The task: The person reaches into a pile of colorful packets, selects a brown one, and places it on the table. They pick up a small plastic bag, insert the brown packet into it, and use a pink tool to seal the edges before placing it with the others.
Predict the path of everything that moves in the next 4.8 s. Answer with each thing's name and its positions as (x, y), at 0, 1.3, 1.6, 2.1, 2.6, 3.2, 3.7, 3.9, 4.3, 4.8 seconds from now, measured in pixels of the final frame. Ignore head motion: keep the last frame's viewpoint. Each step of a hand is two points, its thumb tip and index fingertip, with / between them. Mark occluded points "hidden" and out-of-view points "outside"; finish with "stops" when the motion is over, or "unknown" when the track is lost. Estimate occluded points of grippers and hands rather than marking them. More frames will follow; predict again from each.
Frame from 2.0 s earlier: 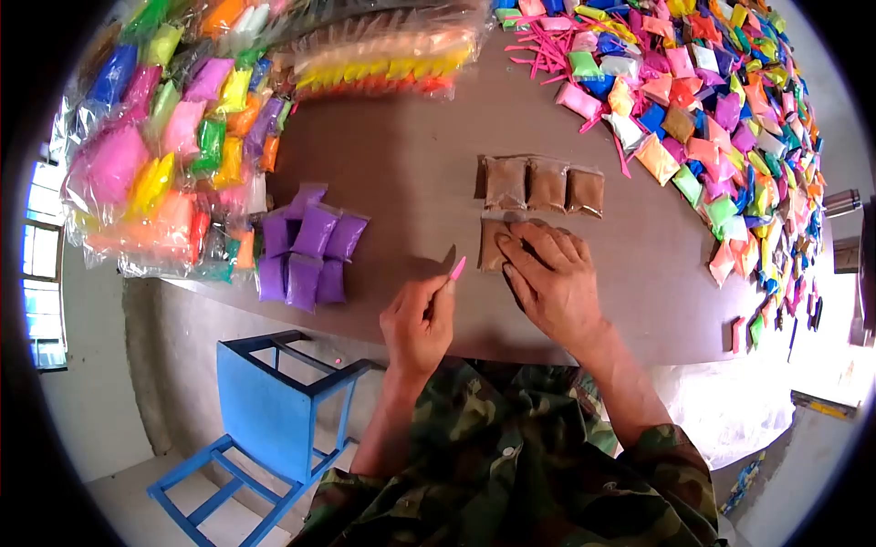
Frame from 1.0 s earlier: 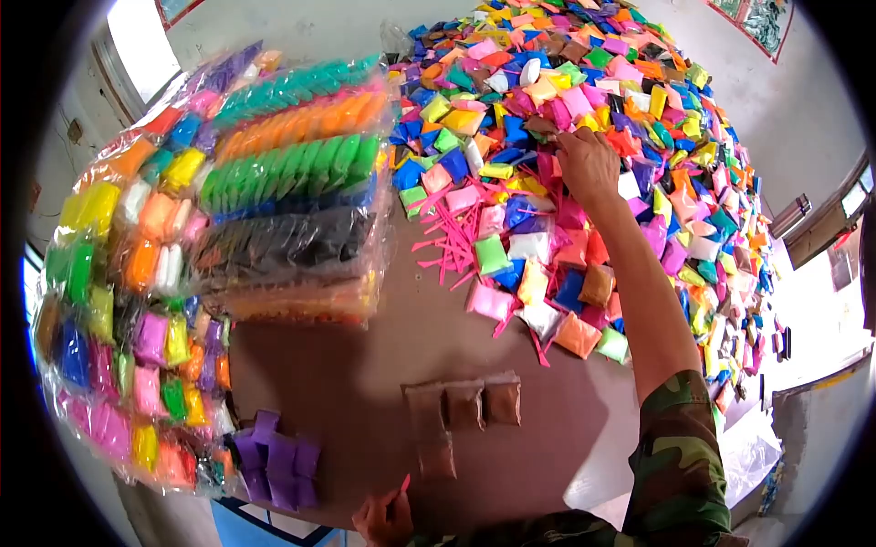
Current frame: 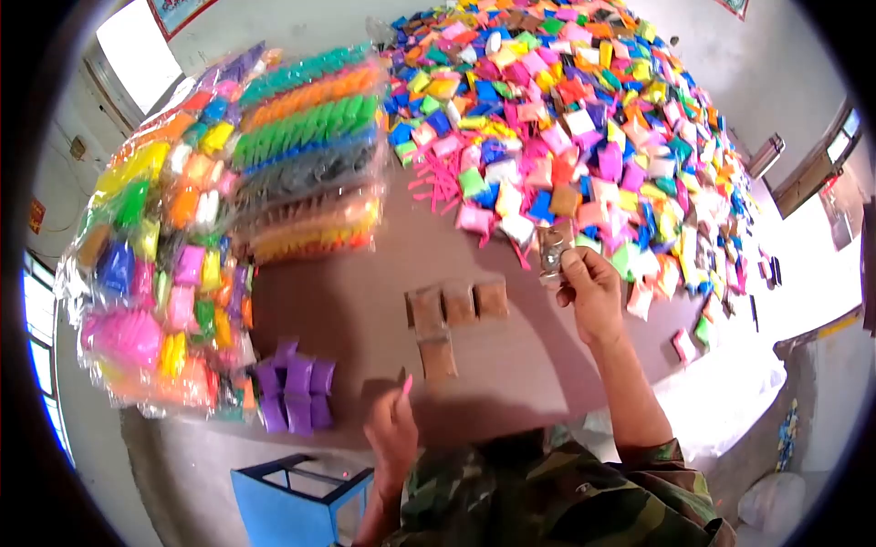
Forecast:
brown clay packet in clear bag: (554, 253) (500, 428) (501, 431) (482, 419) (487, 427) (486, 427) (488, 421) (487, 421) (515, 393) (536, 382)
left hand: (404, 398)/(398, 393) (492, 431)/(485, 429) (488, 446)/(495, 434) (482, 435)/(476, 426) (482, 434)/(478, 430) (482, 430)/(479, 428) (482, 426)/(478, 426) (482, 420)/(475, 421) (508, 393)/(501, 397) (532, 377)/(526, 378)
right hand: (569, 252)/(556, 262) (512, 424)/(507, 414) (508, 424)/(501, 413) (496, 427)/(493, 409) (493, 429)/(487, 423) (492, 426)/(490, 422) (495, 421)/(490, 416) (495, 419)/(494, 422) (524, 391)/(520, 389) (545, 378)/(544, 370)

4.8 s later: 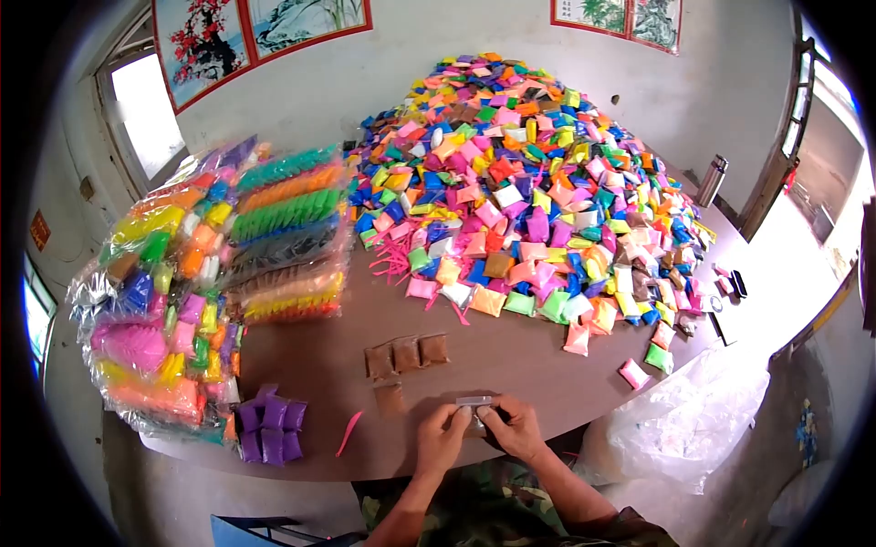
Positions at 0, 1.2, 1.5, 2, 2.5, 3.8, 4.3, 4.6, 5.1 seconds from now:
right hand: (482, 411)/(482, 405) (483, 409)/(489, 389) (484, 415)/(487, 394) (483, 413)/(485, 401) (480, 414)/(481, 408) stops

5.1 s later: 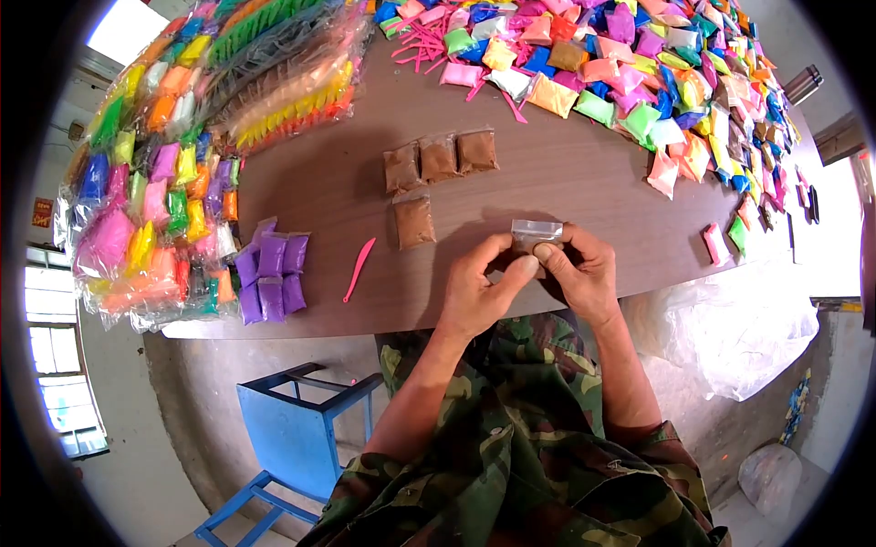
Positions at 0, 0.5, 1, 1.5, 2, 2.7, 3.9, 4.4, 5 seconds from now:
left hand: (532, 254)/(526, 245) (526, 251)/(525, 248) (517, 248)/(515, 238) (521, 255)/(517, 248) (521, 251)/(516, 247) (510, 240)/(512, 242) (524, 263)/(517, 248) (525, 268)/(519, 259) (522, 247)/(521, 244)

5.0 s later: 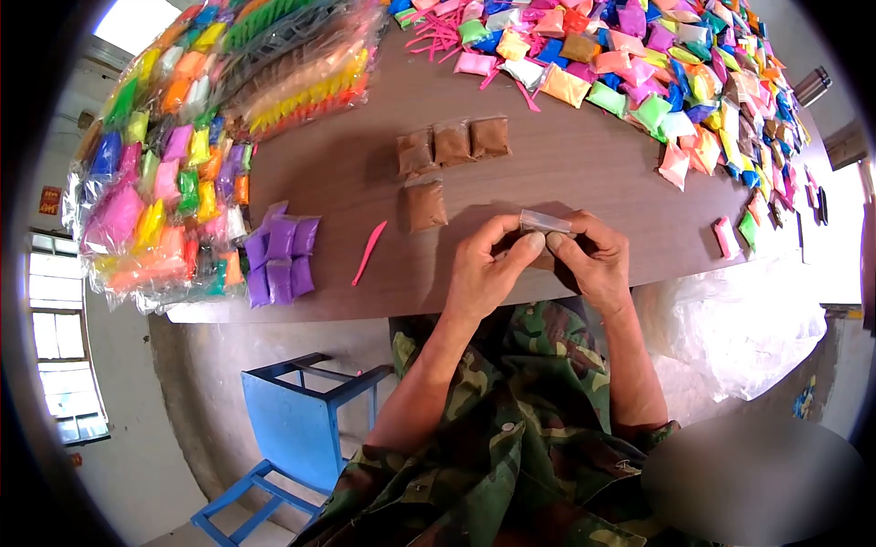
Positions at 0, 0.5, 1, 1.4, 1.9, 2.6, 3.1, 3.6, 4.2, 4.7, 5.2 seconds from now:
pink plastic sculpting tool: (370, 252) (370, 252) (370, 252) (370, 252) (368, 239) (373, 239) (373, 246) (582, 232) (611, 226) (586, 196) (582, 202)
brown clay packet in clear bag: (542, 238) (529, 233) (528, 230) (527, 229) (526, 229) (529, 230) (593, 228) (598, 231) (612, 235) stops
left hand: (534, 230)/(534, 227) (493, 238)/(491, 222) (403, 265)/(398, 252) (377, 255)/(368, 244) (373, 255)/(365, 245) (370, 249)/(363, 238) (369, 249)/(370, 236) (576, 231)/(577, 222) (606, 224)/(604, 220) (584, 194)/(577, 190) (579, 198)/(570, 195)
right hand: (552, 238)/(553, 234) (541, 236)/(549, 204) (524, 276)/(531, 231) (527, 273)/(531, 230) (533, 261)/(528, 227) (532, 262)/(524, 238) (607, 261)/(599, 239) (607, 259)/(604, 245) (611, 261)/(610, 249) stops

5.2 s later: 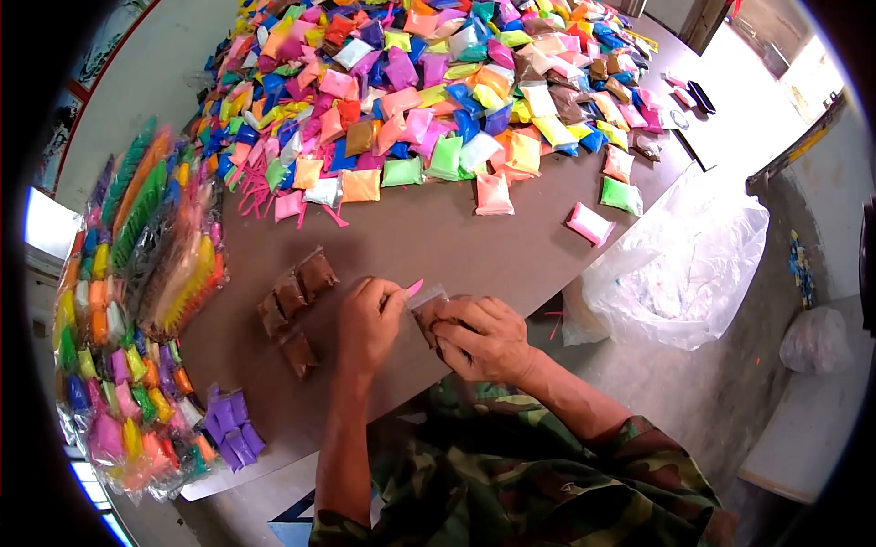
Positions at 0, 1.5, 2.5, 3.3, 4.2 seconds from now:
pink plastic sculpting tool: (409, 293) (400, 319) (390, 323) (403, 323) (398, 309)
brown clay packet in clear bag: (434, 315) (413, 327) stops
left hand: (404, 292)/(396, 293) (391, 318)/(386, 320) (383, 325)/(378, 327) (397, 326)/(390, 327) (391, 313)/(385, 315)
right hand: (449, 335)/(441, 328) (439, 329)/(429, 322) (434, 329)/(430, 318) (430, 333)/(425, 314) (446, 324)/(430, 313)

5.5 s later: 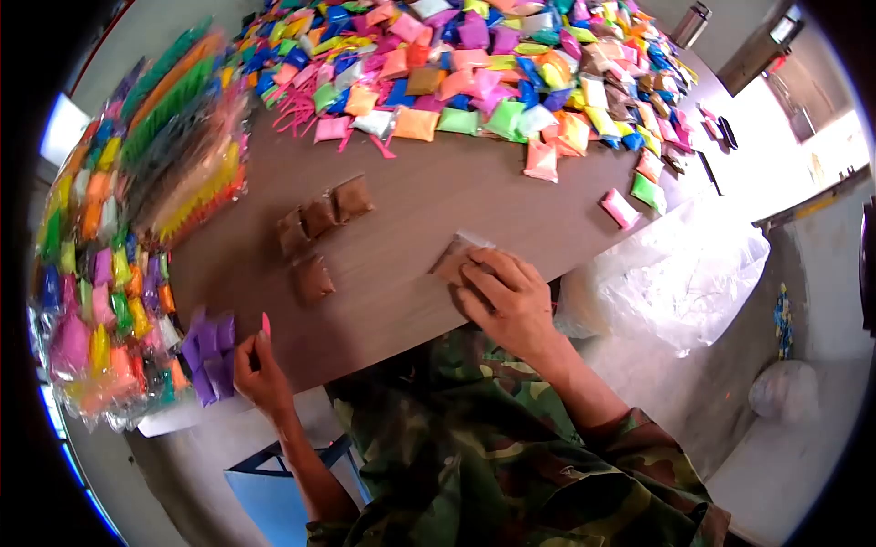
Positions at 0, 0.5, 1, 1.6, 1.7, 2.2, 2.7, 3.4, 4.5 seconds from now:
brown clay packet in clear bag: (461, 260) (427, 260) (316, 270) stops
brown clay packet in clear bag: (673, 161) (673, 161) (673, 161) (673, 161) (673, 161) (673, 161) (673, 161) (677, 165) (431, 268)
right hand: (464, 294)/(470, 272) (440, 274)/(437, 267) (319, 284)/(314, 279) (322, 292)/(312, 288) (323, 293)/(312, 287) (412, 261)/(414, 254) (668, 174)/(671, 168) (684, 168)/(676, 168) (420, 262)/(421, 266)

